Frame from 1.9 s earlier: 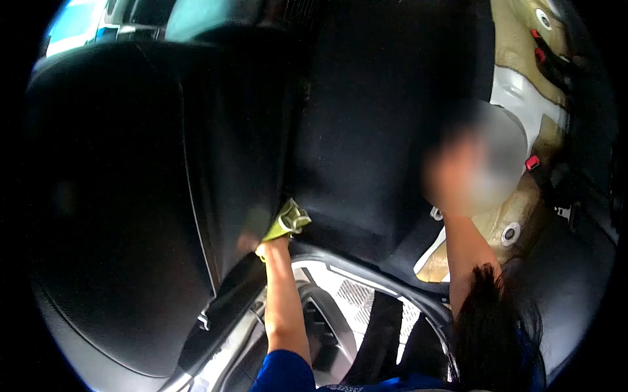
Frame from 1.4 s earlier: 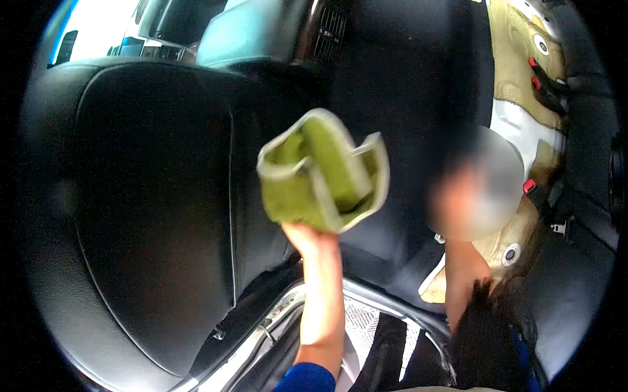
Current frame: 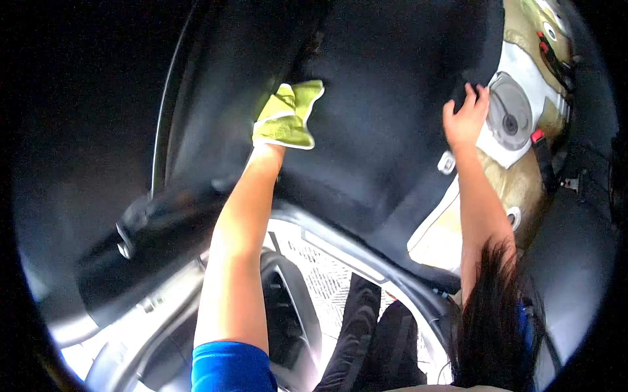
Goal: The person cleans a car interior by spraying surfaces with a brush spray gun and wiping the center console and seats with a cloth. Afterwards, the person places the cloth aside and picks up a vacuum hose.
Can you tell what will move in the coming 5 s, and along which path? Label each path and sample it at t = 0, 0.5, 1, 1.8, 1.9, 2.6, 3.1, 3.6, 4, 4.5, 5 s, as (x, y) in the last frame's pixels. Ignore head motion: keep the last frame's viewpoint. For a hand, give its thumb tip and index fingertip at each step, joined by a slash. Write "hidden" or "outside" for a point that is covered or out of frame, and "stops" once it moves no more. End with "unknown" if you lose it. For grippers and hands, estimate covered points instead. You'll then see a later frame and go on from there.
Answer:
green cloth with white trim: (287, 118) (333, 285) outside outside outside outside outside outside outside hidden hidden
white rear car door: (280, 323) (280, 323) (280, 323) outside outside outside outside hidden hidden hidden hidden
left hand: (301, 105)/(292, 103) (321, 299)/(320, 289) outside outside outside unknown
right hand: (453, 101)/(469, 85) (391, 278)/(391, 261) outside outside outside outside outside outside outside unknown

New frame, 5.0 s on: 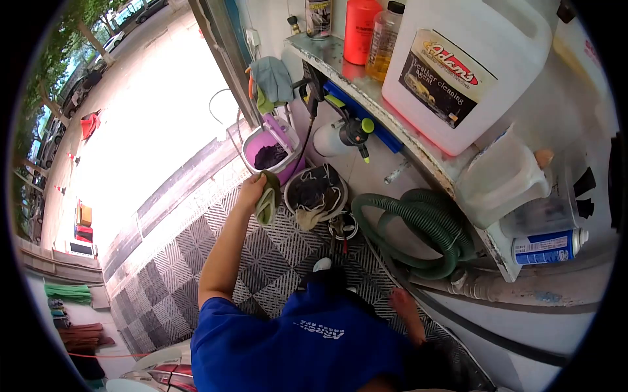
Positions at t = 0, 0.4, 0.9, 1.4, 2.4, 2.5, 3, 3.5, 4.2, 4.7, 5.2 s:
green cloth with white trim: (267, 198) (267, 66) (299, 99) (299, 99) (299, 99) (299, 99) (299, 99) hidden hidden hidden hidden
green ribbed vacuum hose: (414, 231) (414, 231) (414, 231) (427, 236) (409, 229) (407, 230) (365, 272) (425, 334) (468, 387) outside hidden
thin white tie cord: (455, 238) (455, 238) (455, 238) (455, 238) (463, 324) (447, 328) hidden hidden hidden hidden hidden
left hand: (261, 170)/(268, 175) (282, 69)/(278, 65) (337, 118)/(338, 118) (467, 228)/(461, 214) (403, 247)/(408, 237) (408, 242)/(411, 232) (420, 262)/(423, 252) (473, 378)/(477, 371) unknown
right hand: (393, 294)/(394, 290) (371, 296)/(372, 291) (393, 303)/(394, 299) (446, 286)/(450, 280) (466, 379)/(472, 358) (451, 390)/(455, 367) (394, 309)/(397, 300) (438, 384)/(437, 371) outside unknown

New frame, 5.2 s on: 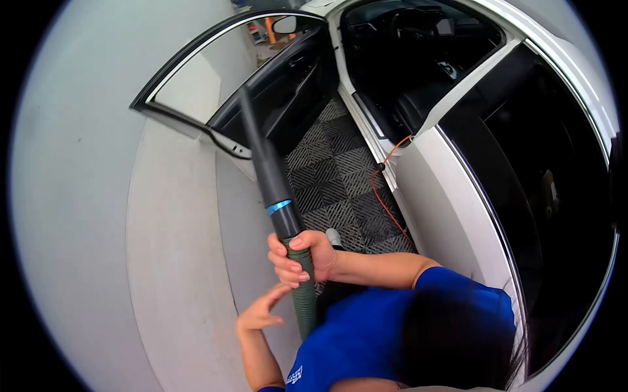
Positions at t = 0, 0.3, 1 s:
green ribbed vacuum hose: (299, 269) (291, 132) (324, 36)
left hand: (275, 325)/(287, 293) (290, 173)/(285, 169) (318, 59)/(313, 50)
right hand: (294, 235)/(284, 244) (295, 100)/(293, 101) (329, 21)/(334, 21)

